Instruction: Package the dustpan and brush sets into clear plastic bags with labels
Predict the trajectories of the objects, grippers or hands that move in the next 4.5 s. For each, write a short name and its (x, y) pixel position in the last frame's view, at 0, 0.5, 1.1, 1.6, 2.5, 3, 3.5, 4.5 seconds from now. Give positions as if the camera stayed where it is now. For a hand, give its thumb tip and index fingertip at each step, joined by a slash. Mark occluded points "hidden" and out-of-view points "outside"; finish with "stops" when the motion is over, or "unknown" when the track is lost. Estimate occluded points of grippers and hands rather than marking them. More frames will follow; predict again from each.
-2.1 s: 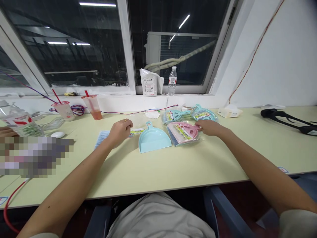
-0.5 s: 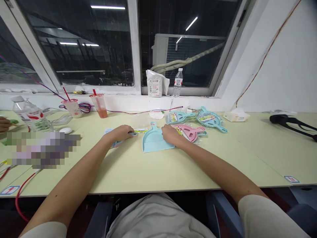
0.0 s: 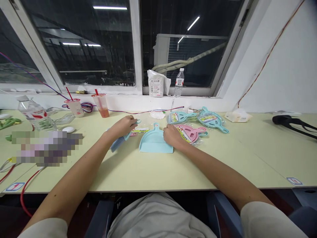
light blue dustpan: (156, 141) (158, 141) (157, 143) (156, 142) (163, 126) (168, 121) (166, 121) (158, 121)
light blue hand brush: (124, 136) (156, 139) (156, 140) (156, 140) (163, 124) (169, 119) (167, 120) (160, 120)
left hand: (138, 125)/(138, 127) (158, 125)/(158, 123) (154, 131)/(151, 133) (153, 131)/(152, 133) (140, 116)/(142, 118) (137, 123)/(136, 124) unknown
right hand: (166, 132)/(165, 134) (167, 130)/(164, 133) (163, 134)/(158, 129) (162, 135)/(157, 132) (171, 120)/(170, 118) (176, 121)/(175, 117) (174, 121)/(174, 117) (168, 124)/(169, 119)

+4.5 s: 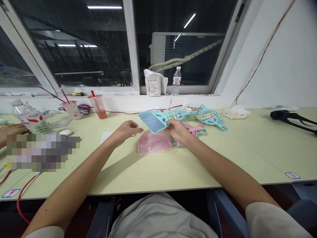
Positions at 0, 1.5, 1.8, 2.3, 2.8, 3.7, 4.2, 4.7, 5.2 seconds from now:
light blue dustpan: (156, 120) (140, 122) (140, 121) (140, 124) (137, 127) (149, 126) (152, 124) (153, 125) (159, 120)
light blue hand brush: (157, 120) (142, 121) (142, 121) (141, 124) (139, 127) (150, 125) (154, 124) (155, 125) (160, 120)
clear plastic bag: (150, 139) (155, 141) (155, 141) (172, 125) (170, 119) (165, 131) (163, 129) (161, 133) (164, 128)
left hand: (143, 130)/(140, 129) (133, 121)/(135, 120) (133, 121)/(135, 120) (132, 122)/(134, 121) (130, 125)/(132, 124) (140, 125)/(143, 125) (140, 121)/(144, 123) (140, 124)/(141, 125) (133, 120)/(133, 118)
right hand: (166, 123)/(166, 119) (165, 141)/(167, 132) (168, 142)/(166, 131) (178, 129)/(175, 122) (181, 122)/(178, 116) (171, 121)/(172, 120) (168, 123)/(165, 122) (169, 118)/(168, 122) (175, 114)/(176, 118)

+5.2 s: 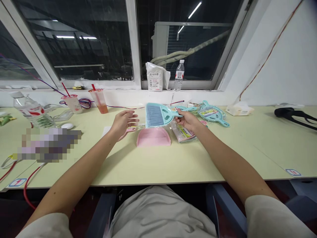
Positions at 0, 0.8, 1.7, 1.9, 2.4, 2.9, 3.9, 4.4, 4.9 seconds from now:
light blue dustpan: (160, 115) (166, 116) (167, 116) (168, 117) (166, 118) (164, 120) (162, 123) stops
light blue hand brush: (161, 115) (167, 116) (169, 116) (169, 116) (168, 118) (165, 120) (164, 121) stops
yellow-green paper label: hidden (138, 124) (143, 117) (143, 118) (144, 118) (151, 123) (153, 127) stops
left hand: (134, 114)/(134, 113) (129, 124)/(126, 123) (134, 109)/(132, 110) (134, 110)/(132, 110) (136, 110)/(133, 111) (142, 115)/(140, 116) (148, 116)/(143, 116) (146, 115)/(144, 113) (148, 114)/(146, 112)

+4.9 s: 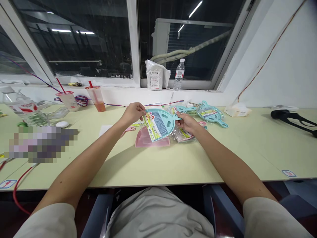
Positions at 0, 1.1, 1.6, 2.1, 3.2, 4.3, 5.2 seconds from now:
light blue dustpan: (160, 123) (162, 120) (162, 120) (157, 113) (160, 133) (163, 132) (164, 133)
light blue hand brush: (162, 122) (164, 119) (164, 119) (159, 113) (160, 135) (164, 133) (165, 134)
clear plastic bag: (162, 128) (162, 124) (162, 123) (156, 116) (159, 133) (161, 132) (162, 133)
yellow-green paper label: (152, 126) (157, 121) (158, 121) (152, 112) (158, 127) (162, 126) (163, 127)
left hand: (147, 114)/(145, 112) (149, 125)/(156, 124) (149, 122)/(157, 120) (144, 114)/(144, 114) (147, 117)/(147, 117) (148, 120)/(149, 118) (152, 122)/(151, 123)
right hand: (175, 112)/(178, 117) (176, 111)/(179, 116) (176, 110)/(178, 115) (173, 113)/(174, 115) (170, 122)/(170, 116) (175, 123)/(173, 120) (174, 119)/(172, 119)

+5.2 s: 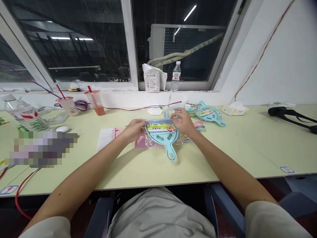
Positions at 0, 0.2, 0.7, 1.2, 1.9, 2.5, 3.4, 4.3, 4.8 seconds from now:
light blue dustpan: (162, 134) (161, 136) (164, 130) (165, 127) (168, 117) (184, 127) stops
light blue hand brush: (163, 136) (162, 138) (165, 132) (166, 129) (170, 117) (186, 127) stops
pink dustpan: (140, 143) (140, 143) (140, 143) (140, 143) (140, 143) (140, 143) (140, 143) (154, 143) (149, 143)
pink brush with white bristles: (112, 136) (112, 136) (112, 136) (112, 136) (112, 136) (112, 136) (115, 139) (143, 145) (145, 139)
clear plastic bag: (160, 134) (157, 136) (162, 132) (163, 129) (166, 118) (183, 129) stops
yellow-green paper label: (161, 128) (153, 131) (161, 125) (162, 122) (162, 117) (180, 128) stops
left hand: (150, 124)/(150, 124) (151, 125)/(151, 125) (150, 121)/(152, 121) (149, 121)/(150, 121) (155, 124)/(154, 122) (138, 120)/(140, 119) (130, 134)/(127, 131) (147, 129)/(145, 132) (148, 125)/(146, 126)
right hand: (172, 120)/(170, 120) (158, 126)/(154, 127) (170, 117)/(173, 121) (173, 109)/(177, 113) (184, 123)/(180, 118) (198, 124)/(192, 120) (187, 118)/(180, 115) (158, 137)/(157, 130) (154, 132)/(155, 127)

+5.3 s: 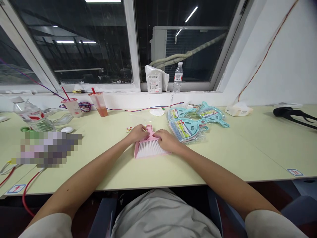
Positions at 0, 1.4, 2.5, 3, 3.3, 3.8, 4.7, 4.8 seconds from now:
pink dustpan: (152, 146) (155, 148) (154, 147) (154, 147) (154, 148) (151, 147) (146, 130) (143, 129)
pink brush with white bristles: (151, 143) (155, 146) (155, 144) (154, 144) (154, 144) (152, 143) (148, 129) (145, 128)
yellow-green paper label: (130, 130) (137, 129) (155, 151) (155, 151) (154, 152) (151, 149) (143, 131) (139, 130)
clear plastic bag: hidden hidden hidden (143, 123) (142, 123) (144, 127) (144, 135) (142, 134)
left hand: (148, 135)/(147, 132) (128, 132)/(125, 130) (146, 149)/(147, 147) (139, 125)/(137, 125) (136, 119)/(129, 116) (136, 133)/(134, 131) (134, 127)/(137, 125) (131, 126)/(134, 124)
right hand: (159, 139)/(153, 137) (160, 138)/(156, 137) (158, 134)/(160, 139) (160, 137)/(157, 137) (161, 137)/(158, 137) (161, 141)/(156, 138) (160, 126)/(157, 124) (157, 124)/(155, 122)

